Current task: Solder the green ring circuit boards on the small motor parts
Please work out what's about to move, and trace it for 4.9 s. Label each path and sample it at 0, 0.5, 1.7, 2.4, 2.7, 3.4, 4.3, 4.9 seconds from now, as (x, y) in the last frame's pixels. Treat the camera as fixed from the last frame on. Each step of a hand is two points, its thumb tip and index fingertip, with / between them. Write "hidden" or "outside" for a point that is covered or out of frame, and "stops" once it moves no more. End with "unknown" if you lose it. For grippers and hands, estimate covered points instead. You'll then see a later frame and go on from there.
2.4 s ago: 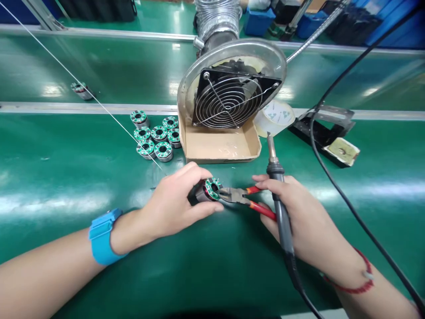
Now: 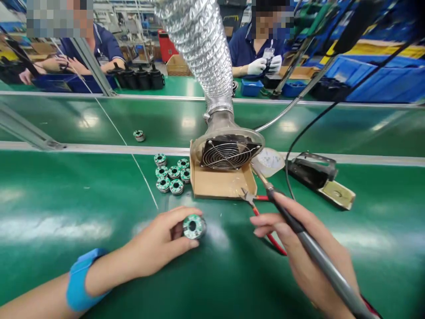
soldering iron: (307, 241) (280, 241) (239, 252) (293, 273) (292, 273) (288, 274) (322, 226) (295, 288)
solder wire: (129, 152) (129, 152) (129, 145) (141, 157) (146, 160) (151, 164) (145, 162) (145, 162)
motor part with green ring board: (194, 227) (227, 246) (216, 220) (221, 220) stops
left hand: (195, 238)/(203, 217) (234, 265)/(233, 257) (205, 233)/(219, 209) (203, 218)/(205, 226) (204, 219)/(207, 226) (209, 219)/(211, 226) (217, 230)/(221, 209) (213, 227)/(224, 214)
right hand: (275, 221)/(268, 194) (239, 231)/(236, 200) (221, 229)/(214, 215) (263, 253)/(263, 247) (260, 250)/(261, 246) (258, 255)/(260, 248) (290, 203)/(291, 192) (259, 269)/(264, 258)

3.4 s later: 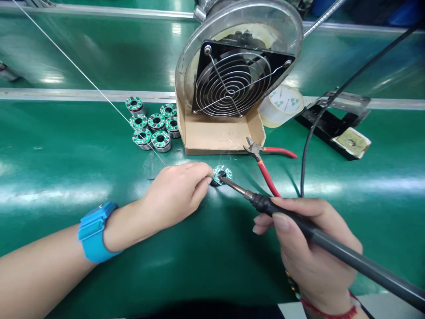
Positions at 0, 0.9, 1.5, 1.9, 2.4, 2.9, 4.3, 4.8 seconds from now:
soldering iron: (309, 230) (354, 174) (319, 247) (328, 206) (294, 176) (286, 204) hidden hidden
red-handled cutting pliers: (262, 157) (262, 157) (262, 157) (262, 157) (267, 168) (251, 192) (260, 158) (260, 158)
solder wire: (103, 95) (87, 86) stops
motor part with green ring board: (221, 175) (222, 176) (222, 179) (224, 180) (221, 179) (218, 182) hidden outside
left hand: (205, 176)/(207, 183) (215, 187)/(220, 164) (209, 185)/(224, 170) (211, 185)/(226, 169) (221, 191)/(219, 171) (215, 190)/(211, 177) (136, 66)/(130, 60) (131, 113)/(140, 100)
right hand: (267, 210)/(270, 203) (312, 150)/(318, 135) (269, 227)/(276, 214) (289, 182)/(297, 157) (266, 178)/(273, 163) (266, 200)/(257, 186) unknown

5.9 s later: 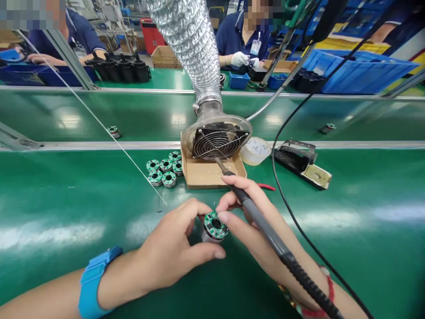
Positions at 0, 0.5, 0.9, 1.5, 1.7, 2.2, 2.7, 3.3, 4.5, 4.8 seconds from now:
soldering iron: (259, 220) (240, 222) (237, 226) (269, 251) (267, 253) (267, 255) (264, 258) (285, 201) (266, 230) (260, 195)
red-handled cutting pliers: (264, 187) (264, 187) (264, 187) (264, 187) (264, 187) (264, 187) (264, 187) (264, 187) (235, 219) (238, 189)
solder wire: (113, 139) (113, 139) (113, 139) (130, 140) (131, 142) (137, 143) (137, 145) (102, 142) stops
motor part with green ring board: (215, 227) (216, 217) (209, 210) (209, 210) (209, 210) (209, 210) (209, 210) (209, 211) (206, 213) (204, 201)
left hand: (222, 245)/(213, 224) (210, 230)/(210, 216) (188, 201)/(192, 199) (196, 206)/(198, 215) (198, 207)/(200, 216) (200, 208)/(202, 218) (200, 208)/(201, 218) (204, 218)/(206, 196) (209, 224)/(202, 210) (206, 214)/(205, 192)
right hand: (223, 210)/(222, 180) (215, 215)/(221, 188) (224, 214)/(211, 192) (243, 237)/(246, 234) (240, 239)/(244, 236) (239, 240)/(244, 237) (239, 244)/(243, 238) (265, 188)/(260, 173) (251, 223)/(247, 215) (241, 202)/(246, 185)

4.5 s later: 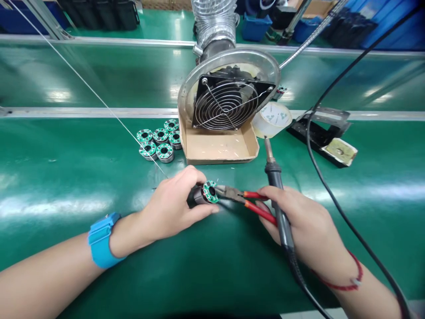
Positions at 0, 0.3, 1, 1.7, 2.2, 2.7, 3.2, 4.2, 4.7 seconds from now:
soldering iron: (280, 211) (272, 171) (302, 157) (315, 163) (305, 193) (280, 198) (244, 201) (309, 221) (305, 217)
red-handled cutting pliers: (244, 198) (248, 164) (249, 168) stops
solder wire: (106, 106) (106, 106) (106, 106) (106, 106) (106, 106) (106, 106) (106, 106) (110, 111) (117, 120)
motor part with green ring board: (209, 192) (208, 178) (115, 86) (59, 71) stops
motor part with green ring board: (144, 136) (144, 136) (144, 136) (136, 146) (153, 165) (220, 211) (217, 196) stops
left hand: (210, 202)/(204, 187) (208, 193)/(208, 167) (130, 100)/(127, 88) (133, 156)/(145, 140) (160, 176)/(158, 151) (234, 233)/(219, 209) (209, 206)/(208, 194) (199, 198)/(210, 187) (205, 196)/(214, 188)
right hand: (261, 202)/(257, 193) (248, 179)/(257, 160) (287, 145)/(281, 133) (291, 149)/(289, 137) (278, 184)/(269, 157) (231, 191)/(228, 156) (216, 197)/(222, 162) (280, 206)/(278, 207) (278, 206)/(277, 205)

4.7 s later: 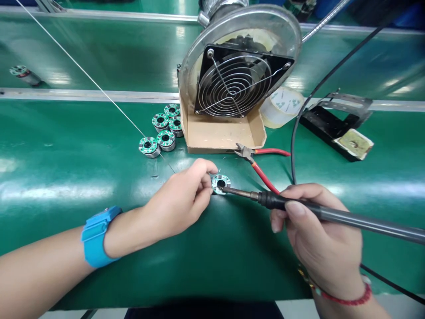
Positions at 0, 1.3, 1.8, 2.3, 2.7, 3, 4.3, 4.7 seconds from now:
soldering iron: (315, 211) (312, 242) (307, 250) (312, 165) (287, 169) (294, 198) hidden (304, 141)
red-handled cutting pliers: (253, 158) (253, 158) (253, 158) (253, 158) (257, 159) (257, 191) (256, 155) (256, 155)
solder wire: (110, 99) (120, 103) (117, 108) (100, 103) stops
motor part with green ring board: (220, 184) (220, 184) (220, 184) (220, 186) (218, 186) (212, 182) (112, 40) (40, 63)
motor part with green ring board: hidden (109, 56) (109, 56) (109, 56) (109, 56) (109, 56) (109, 56) outside
left hand: (205, 186)/(215, 178) (208, 186)/(219, 180) (206, 185)/(217, 180) (212, 192)/(221, 175) (216, 199)/(225, 174) (219, 195)/(209, 178) (128, 59)/(115, 51) (80, 62)/(66, 53)
right hand: (285, 198)/(283, 197) (271, 222)/(280, 219) (264, 234)/(276, 227) (289, 151)/(287, 132) (262, 175)/(269, 158) (267, 198)/(266, 181) unknown

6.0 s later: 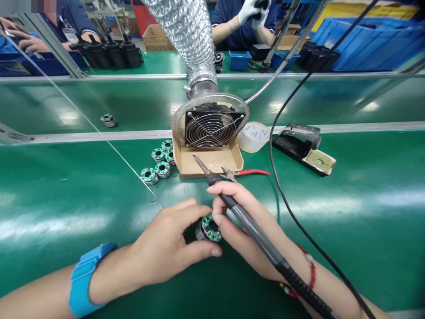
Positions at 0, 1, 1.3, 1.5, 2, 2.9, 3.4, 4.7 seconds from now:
soldering iron: (251, 226) (257, 219) (269, 246) (265, 241) (263, 236) (267, 249) (267, 254) (281, 196)
solder wire: (100, 133) (95, 131) (109, 139) (112, 142) (120, 148) (121, 150) (121, 149) (119, 152)
motor part with green ring board: (211, 228) (205, 199) (205, 199) (205, 199) (205, 199) (205, 199) (205, 199) (201, 199)
left hand: (220, 243)/(218, 220) (188, 196)/(192, 205) (186, 197)/(189, 205) (185, 197)/(188, 204) (185, 198)/(188, 205) (193, 199)/(197, 205) (193, 200)/(197, 206) (193, 201)/(196, 183)
right hand: (219, 211)/(209, 192) (231, 203)/(229, 183) (241, 228)/(247, 223) (238, 225)/(243, 224) (237, 221)/(243, 221) (236, 234)/(243, 228) (234, 238)/(243, 231) (262, 195)/(265, 174)

